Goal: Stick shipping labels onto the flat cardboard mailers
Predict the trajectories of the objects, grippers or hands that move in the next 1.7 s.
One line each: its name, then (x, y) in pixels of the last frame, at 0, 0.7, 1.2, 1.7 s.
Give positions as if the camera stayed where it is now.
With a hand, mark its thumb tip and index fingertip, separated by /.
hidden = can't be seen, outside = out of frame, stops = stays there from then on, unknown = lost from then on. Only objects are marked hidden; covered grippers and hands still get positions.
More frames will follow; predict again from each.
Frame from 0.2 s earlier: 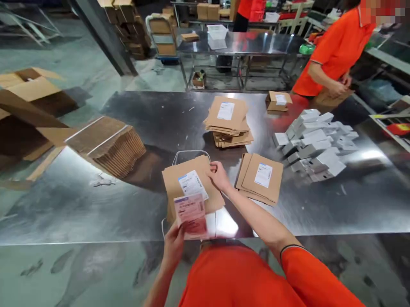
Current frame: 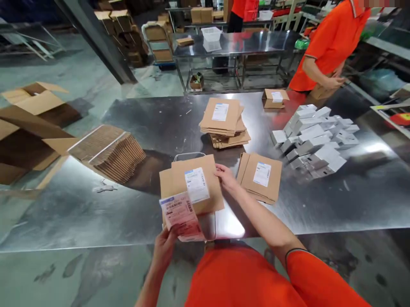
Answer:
flat cardboard mailer with label: (197, 184) (256, 175) stops
strip of shipping labels: (181, 217) (201, 240) (197, 229) hidden
white shipping label: hidden (197, 222) (189, 203) (185, 189)
left hand: (177, 226)/(180, 224) (192, 244)/(192, 224) (194, 226)/(192, 231) unknown
right hand: (214, 169)/(216, 164) (195, 213)/(196, 215) (186, 191)/(188, 192) (184, 185)/(179, 170)

